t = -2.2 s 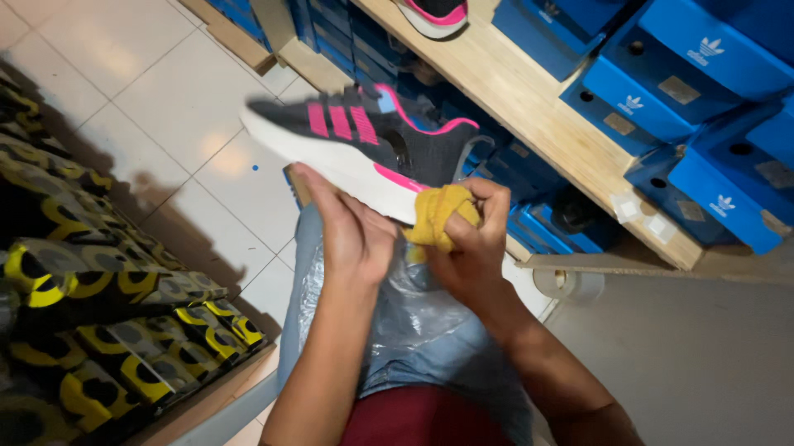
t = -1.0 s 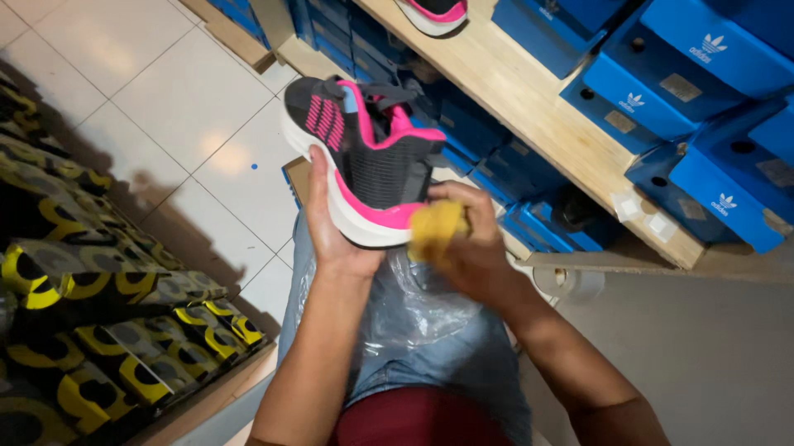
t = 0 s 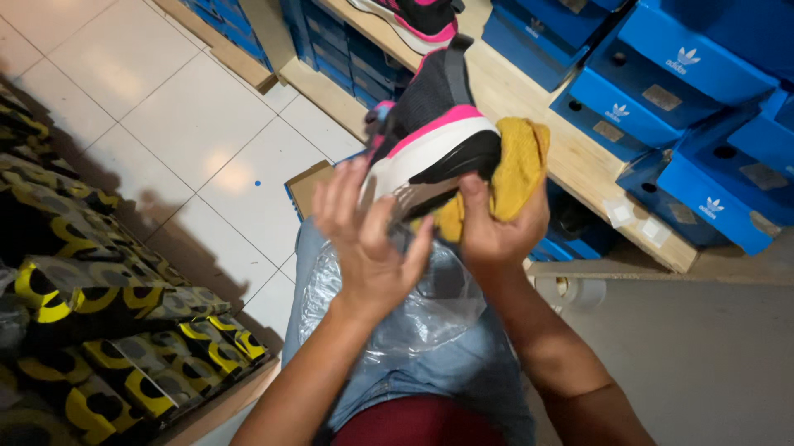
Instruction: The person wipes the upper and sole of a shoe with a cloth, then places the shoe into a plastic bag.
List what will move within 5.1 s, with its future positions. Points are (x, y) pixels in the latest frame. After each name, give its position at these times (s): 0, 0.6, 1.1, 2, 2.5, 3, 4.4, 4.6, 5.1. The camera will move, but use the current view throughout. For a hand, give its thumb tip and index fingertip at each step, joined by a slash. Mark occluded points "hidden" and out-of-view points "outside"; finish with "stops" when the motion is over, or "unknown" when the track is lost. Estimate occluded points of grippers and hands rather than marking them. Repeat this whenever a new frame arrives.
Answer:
gray and pink sneaker: (428, 139) (379, 158) (372, 158) (373, 187) (363, 156) (357, 139) (408, 194) (394, 159) (366, 149)
yellow cloth: (511, 173) (429, 166) (419, 167) (395, 148) (394, 253) (393, 180) (433, 123) (408, 205) (395, 208)
left hand: (430, 224)/(396, 205) (417, 210)/(310, 157) (417, 206)/(322, 135) (366, 196)/(324, 123) (331, 157)/(282, 97) (352, 149)/(276, 103) (421, 206)/(365, 141) (370, 178)/(322, 125) (338, 149)/(279, 106)
right hand: (456, 174)/(520, 149) (411, 218)/(444, 165) (409, 192)/(429, 161) (383, 181)/(399, 160) (401, 288)/(389, 260) (397, 226)/(397, 203) (435, 172)/(429, 151) (415, 247)/(407, 230) (416, 242)/(401, 232)

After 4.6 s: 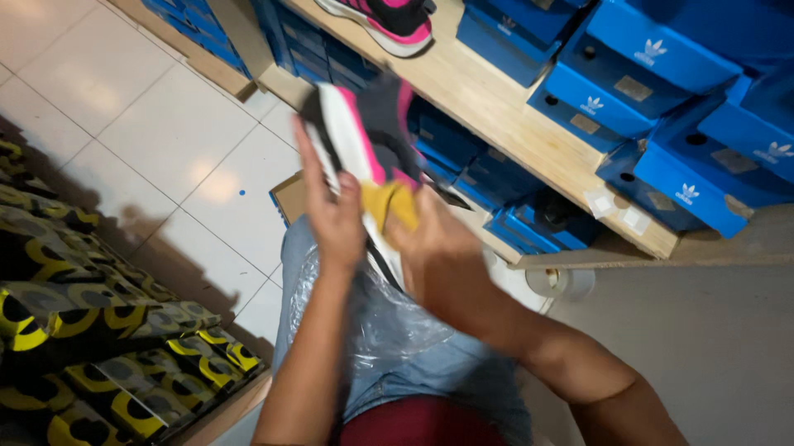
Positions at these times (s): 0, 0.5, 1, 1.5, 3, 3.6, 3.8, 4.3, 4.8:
gray and pink sneaker: (370, 161) (341, 152) (303, 149) (303, 140) (269, 170) (281, 169) (287, 172) (389, 160) (396, 185)
yellow cloth: (388, 206) (375, 210) (379, 235) (365, 209) (405, 252) (395, 257) (421, 236) (440, 215) (443, 221)
left hand: (346, 182)/(295, 130) (311, 154)/(248, 114) (226, 145)/(201, 126) (241, 144)/(198, 117) (197, 160)/(239, 130) (214, 164)/(252, 130) (233, 167)/(276, 139) (322, 151)/(319, 150) (436, 240)/(356, 131)
right hand: (398, 248)/(389, 231) (398, 242)/(382, 234) (406, 259)/(396, 251) (400, 239)/(373, 226) (419, 271)/(425, 277) (405, 268)/(405, 273) (429, 246)/(420, 240) (427, 212)/(449, 183) (436, 217)/(453, 188)

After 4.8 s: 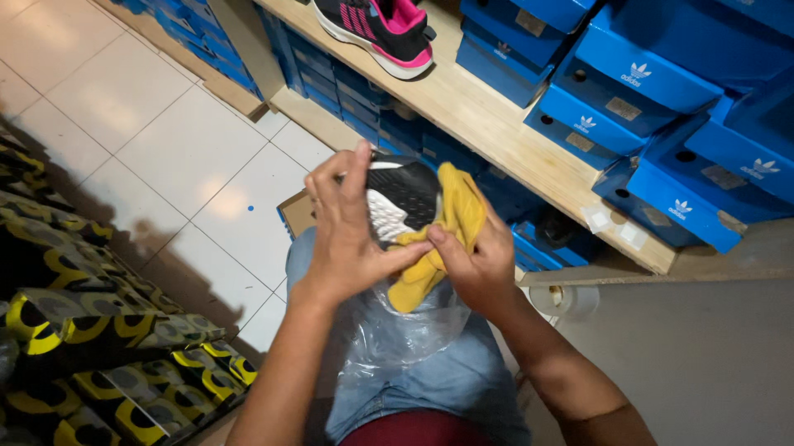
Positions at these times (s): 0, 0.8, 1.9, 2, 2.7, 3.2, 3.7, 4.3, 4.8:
gray and pink sneaker: (399, 198) (388, 202) (349, 183) (347, 184) (321, 175) (324, 169) (365, 214) (364, 241) (363, 236)
yellow cloth: (444, 233) (433, 205) (400, 233) (394, 226) (464, 216) (457, 225) (471, 241) (477, 194) (371, 242)
left hand: (437, 251)/(363, 147) (423, 243)/(366, 148) (396, 227)/(296, 129) (390, 236)/(302, 133) (263, 185)/(216, 141) (249, 178)/(213, 149) (243, 251)/(248, 193) (296, 246)/(299, 221) (321, 230)/(324, 214)
right hand: (437, 229)/(453, 201) (440, 216)/(418, 196) (430, 253)/(400, 238) (412, 247)/(399, 209) (453, 233)/(459, 201) (420, 261)/(443, 201) (490, 200)/(467, 191) (470, 215)/(479, 216) (383, 286)/(372, 266)

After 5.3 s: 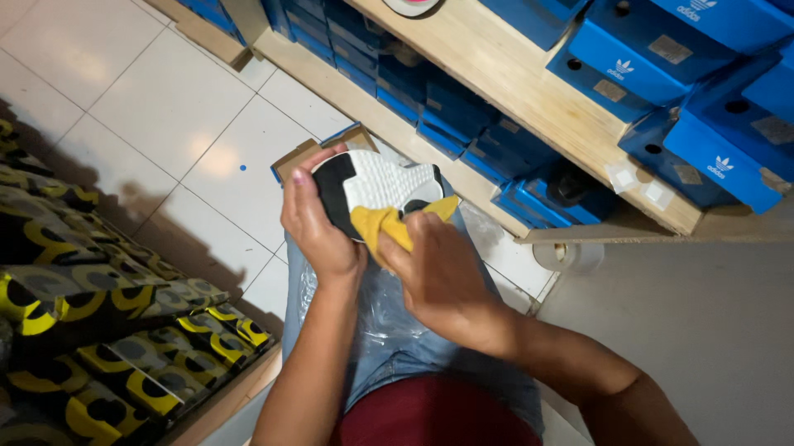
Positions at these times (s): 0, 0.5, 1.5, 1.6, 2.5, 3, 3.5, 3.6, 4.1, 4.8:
gray and pink sneaker: (375, 196) (373, 203) (361, 205) (354, 204) (349, 204) (353, 216) (365, 226) (354, 226) (343, 218) (333, 218)
yellow cloth: (382, 228) (372, 178) (367, 178) (374, 229) (386, 237) (404, 244) (388, 191) (381, 188) (377, 212) (406, 199)
left hand: (297, 179)/(333, 160) (305, 184)/(336, 164) (274, 188)/(313, 165) (258, 188)/(297, 166) (244, 200)/(282, 175) (246, 213)/(284, 186) (274, 234)/(307, 202) (262, 232)/(297, 201) (243, 221)/(281, 192) (235, 221)/(269, 194)
right hand: (404, 270)/(383, 245) (385, 222)/(374, 204) (383, 220)/(368, 198) (389, 262)/(368, 240) (406, 278)/(378, 256) (427, 273)/(392, 255) (403, 226)/(385, 206) (396, 226)/(377, 204) (394, 248)/(376, 221) (423, 235)/(401, 212)

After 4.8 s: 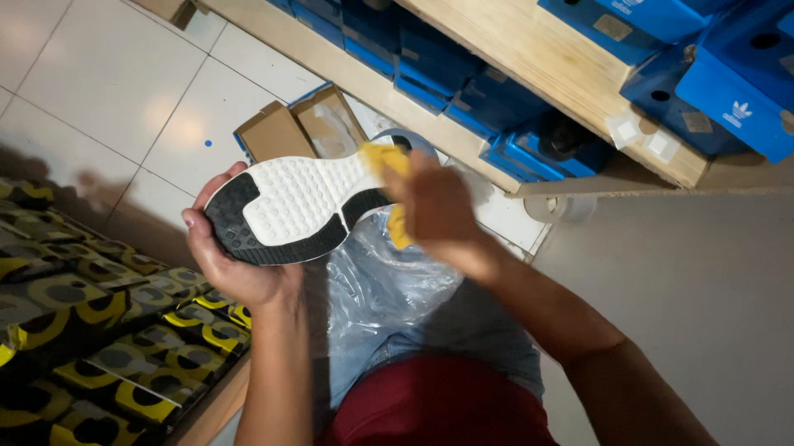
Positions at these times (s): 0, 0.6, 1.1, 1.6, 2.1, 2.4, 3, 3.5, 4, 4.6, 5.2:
gray and pink sneaker: (304, 204) (312, 211) (316, 209) (310, 210) (312, 210) (309, 213) (312, 216) (313, 208) (317, 212) (321, 211) (324, 210)
yellow cloth: (387, 167) (392, 173) (347, 188) (385, 185) (409, 209) (386, 194) (414, 215) (405, 175) (401, 181) (365, 182) (415, 211)
left hand: (186, 223)/(223, 185) (193, 229)/(231, 188) (197, 235)/(234, 190) (189, 229)/(228, 188) (191, 231)/(226, 190) (189, 236)/(220, 195) (194, 242)/(227, 201) (199, 233)/(231, 193) (204, 239)/(241, 199) (208, 239)/(243, 194) (210, 237)/(247, 195)
right hand: (410, 206)/(384, 182) (422, 195)/(401, 166) (384, 218)/(353, 189) (383, 225)/(383, 196) (416, 222)/(404, 196) (403, 231)/(382, 197) (432, 228)/(417, 198) (415, 202)/(396, 170) (415, 201)/(399, 184) (398, 229)/(362, 200) (423, 180)/(397, 143)

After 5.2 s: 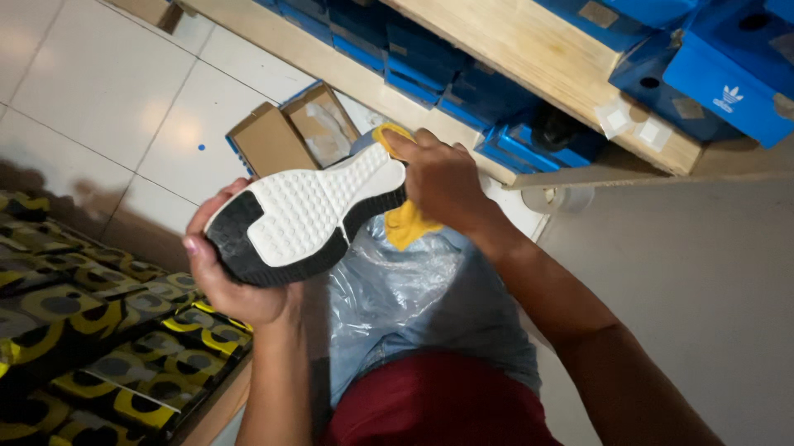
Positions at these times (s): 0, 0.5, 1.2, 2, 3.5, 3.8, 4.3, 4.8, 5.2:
gray and pink sneaker: (304, 217) (299, 215) (292, 204) (283, 182) (279, 147) (285, 141) (291, 133) (293, 135) (283, 129)
yellow cloth: (403, 211) (372, 163) (408, 214) (329, 205) (400, 140) (395, 147) (376, 128) (405, 138) (352, 113)
left hand: (185, 251)/(223, 205) (183, 242)/(221, 197) (168, 226)/(202, 185) (146, 192)/(186, 162) (142, 121)/(188, 118) (153, 104)/(197, 109) (167, 84)/(201, 88) (172, 76)/(202, 86) (178, 79)/(201, 80)
right hand: (410, 179)/(381, 142) (402, 208)/(366, 175) (418, 213)/(401, 195) (366, 246)/(323, 214) (409, 173)/(389, 148) (394, 189)/(387, 151) (364, 153)/(363, 132) (391, 175)/(393, 141) (350, 155)/(345, 120)

